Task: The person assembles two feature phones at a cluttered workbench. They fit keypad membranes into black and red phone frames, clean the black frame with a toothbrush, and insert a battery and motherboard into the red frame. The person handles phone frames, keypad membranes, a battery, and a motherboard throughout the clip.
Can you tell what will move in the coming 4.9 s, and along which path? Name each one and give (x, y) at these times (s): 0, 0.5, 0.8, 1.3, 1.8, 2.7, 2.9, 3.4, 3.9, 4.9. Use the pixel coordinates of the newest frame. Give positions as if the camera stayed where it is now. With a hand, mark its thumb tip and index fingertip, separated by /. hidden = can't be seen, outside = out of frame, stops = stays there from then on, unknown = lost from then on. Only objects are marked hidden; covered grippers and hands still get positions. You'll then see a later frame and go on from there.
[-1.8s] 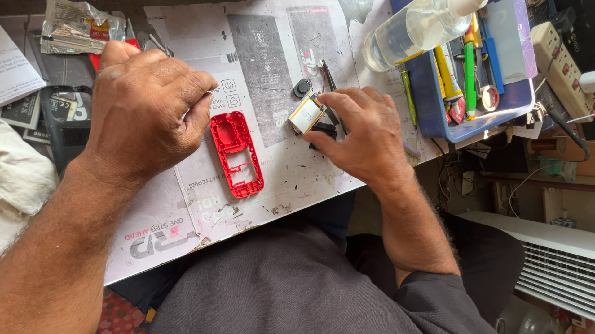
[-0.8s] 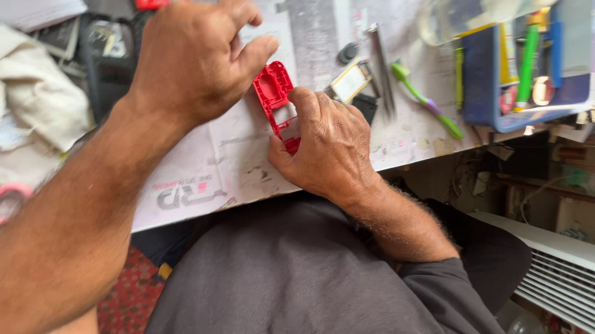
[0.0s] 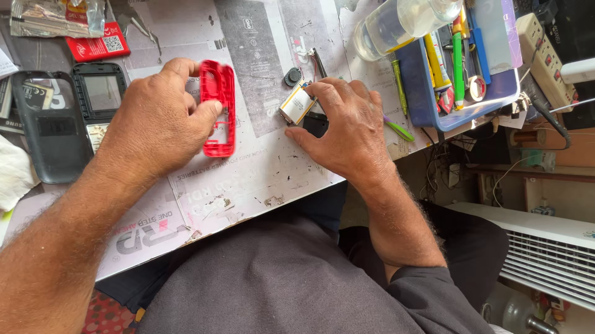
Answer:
phone motherboard with attached screen and speaker: (298, 104) (297, 108) (294, 112) (293, 115) (292, 117) (279, 124) (280, 124) (281, 123) (280, 125) (291, 112)
left hand: (210, 108)/(194, 82) (214, 103)/(198, 92) (215, 106)/(195, 93) (214, 109)/(193, 95) (215, 110)/(197, 93) (215, 109)/(197, 93) (217, 109)/(190, 86) (213, 100)/(185, 75) (227, 114)/(181, 87) (211, 78)/(221, 94)
right hand: (291, 133)/(310, 92) (292, 128)/(304, 93) (293, 135)/(297, 98) (289, 145)/(302, 93) (293, 143)/(297, 92) (301, 115)/(300, 96) (307, 116)/(305, 94) (279, 121)/(306, 101) (265, 137)/(282, 101) (283, 116)/(289, 100)

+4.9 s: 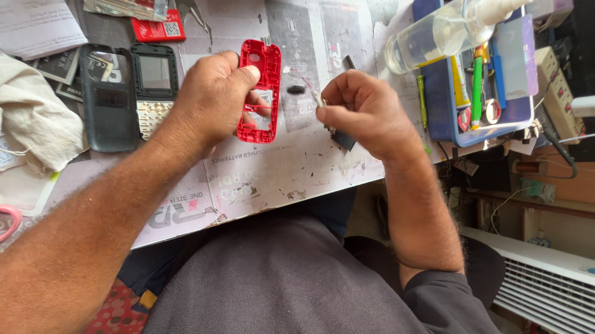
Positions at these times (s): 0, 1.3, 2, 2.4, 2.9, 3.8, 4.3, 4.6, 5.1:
red phone frame: (258, 91) (276, 83) (272, 81) (275, 82) (278, 88) (273, 94) stops
phone motherboard with attached screen and speaker: (323, 109) (285, 96) (279, 96) (280, 99) (279, 106) (276, 110) (275, 112) stops
left hand: (254, 68)/(260, 84) (261, 82)/(276, 76) (253, 77)/(274, 73) (254, 80)/(274, 75) (255, 81)/(276, 74) (270, 90)/(275, 75) (266, 93)/(271, 77) (264, 94)/(267, 79) (263, 93)/(265, 75)
right hand: (317, 112)/(322, 98) (275, 106)/(288, 80) (300, 96)/(306, 76) (306, 98)/(301, 68) (297, 96)/(290, 67) (299, 96)/(282, 66) (298, 96)/(282, 67) (295, 96)/(281, 68) (296, 97)/(285, 67)

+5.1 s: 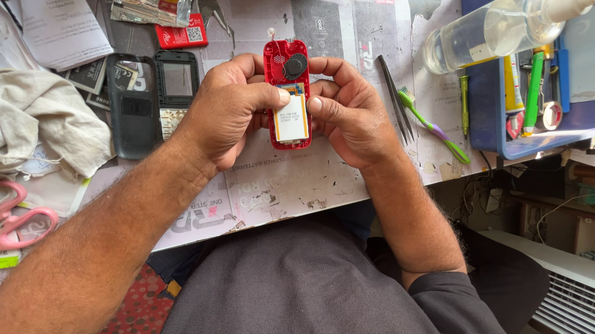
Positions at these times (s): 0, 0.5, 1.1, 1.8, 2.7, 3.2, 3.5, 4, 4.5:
red phone frame: (288, 95) (289, 90) (286, 88) (289, 92) (289, 82) (287, 79) (287, 80) (283, 77) (279, 75)
phone motherboard with attached screen and speaker: (290, 114) (291, 112) (290, 108) (293, 111) (298, 98) (299, 95) (298, 97) (297, 100) (293, 96)
left hand: (282, 94)/(285, 74) (285, 94)/(286, 64) (286, 90)/(287, 61) (285, 89)/(287, 67) (280, 80)/(284, 61) (271, 67)/(278, 60) (272, 68)/(276, 58) (268, 67)/(271, 60) (268, 69)/(270, 57)
right hand: (316, 98)/(307, 65) (318, 96)/(309, 63) (313, 100)/(303, 53) (307, 116)/(303, 59) (294, 127)/(311, 95) (298, 119)/(311, 87) (298, 119)/(308, 89) (296, 121)/(305, 94) (292, 119)/(301, 92)

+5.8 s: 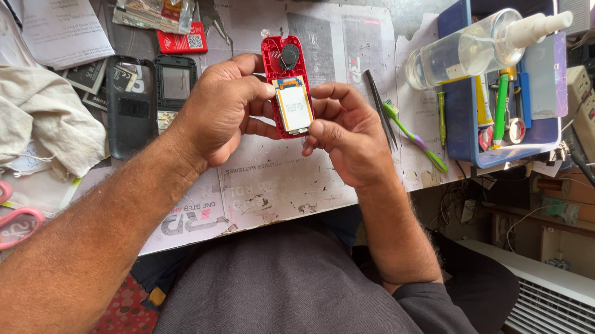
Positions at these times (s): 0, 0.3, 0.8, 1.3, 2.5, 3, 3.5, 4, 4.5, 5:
red phone frame: (287, 86) (292, 91) (295, 101) (295, 105) (299, 102) (301, 93) stops
phone motherboard with attached screen and speaker: (293, 105) (296, 111) (297, 121) (299, 117) (303, 107) (302, 98) stops
left hand: (269, 86)/(286, 73) (276, 92)/(293, 78) (281, 101)/(298, 82) (281, 101)/(298, 91) (287, 103)/(300, 86) (287, 102)/(299, 67) (286, 101)/(295, 66) stops
right hand: (316, 126)/(312, 92) (306, 140)/(314, 109) (310, 150)/(300, 124) (330, 85)/(327, 81) (308, 133)/(302, 78) (325, 148)/(321, 72) (314, 145)/(328, 76) (311, 142)/(317, 82) (313, 142)/(315, 86) (311, 145)/(313, 86)

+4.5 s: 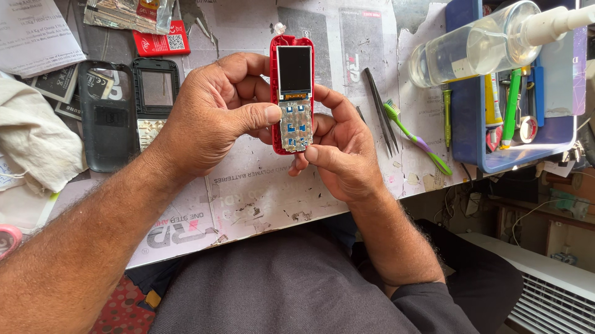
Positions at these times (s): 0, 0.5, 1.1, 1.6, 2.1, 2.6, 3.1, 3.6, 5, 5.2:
red phone frame: (292, 95) (291, 97) (289, 96) (284, 95) (283, 96) (284, 88) (286, 85) (289, 83) stops
phone motherboard with attached screen and speaker: (295, 100) (294, 102) (291, 102) (286, 100) (284, 100) (287, 94) (288, 90) (291, 88) stops
left hand: (280, 108)/(285, 71) (280, 111)/(286, 72) (279, 111)/(286, 70) (280, 123)/(283, 73) (281, 122)/(283, 71) (284, 117)/(280, 61) (283, 113)/(280, 64) (285, 110)/(282, 67) (284, 112)/(287, 88) (284, 112)/(287, 85)
right hand: (307, 150)/(309, 88) (305, 152)/(307, 89) (316, 146)/(304, 99) (305, 141)/(302, 99) (295, 155)/(303, 89) (297, 150)/(299, 95) (299, 149)/(315, 129) (305, 145)/(317, 131) stops

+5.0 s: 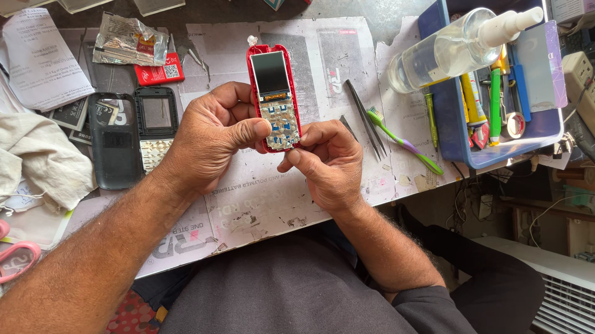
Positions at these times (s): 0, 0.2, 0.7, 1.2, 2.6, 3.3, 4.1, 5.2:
left hand: (267, 125)/(271, 104) (268, 125)/(271, 102) (270, 129)/(269, 99) (270, 135)/(271, 103) stops
right hand: (293, 154)/(303, 141) (294, 154)/(305, 141) (289, 157)/(300, 144) (286, 163)/(303, 150) (301, 145)/(299, 123) (279, 162)/(304, 123) (281, 164)/(297, 144) (287, 160)/(295, 146)

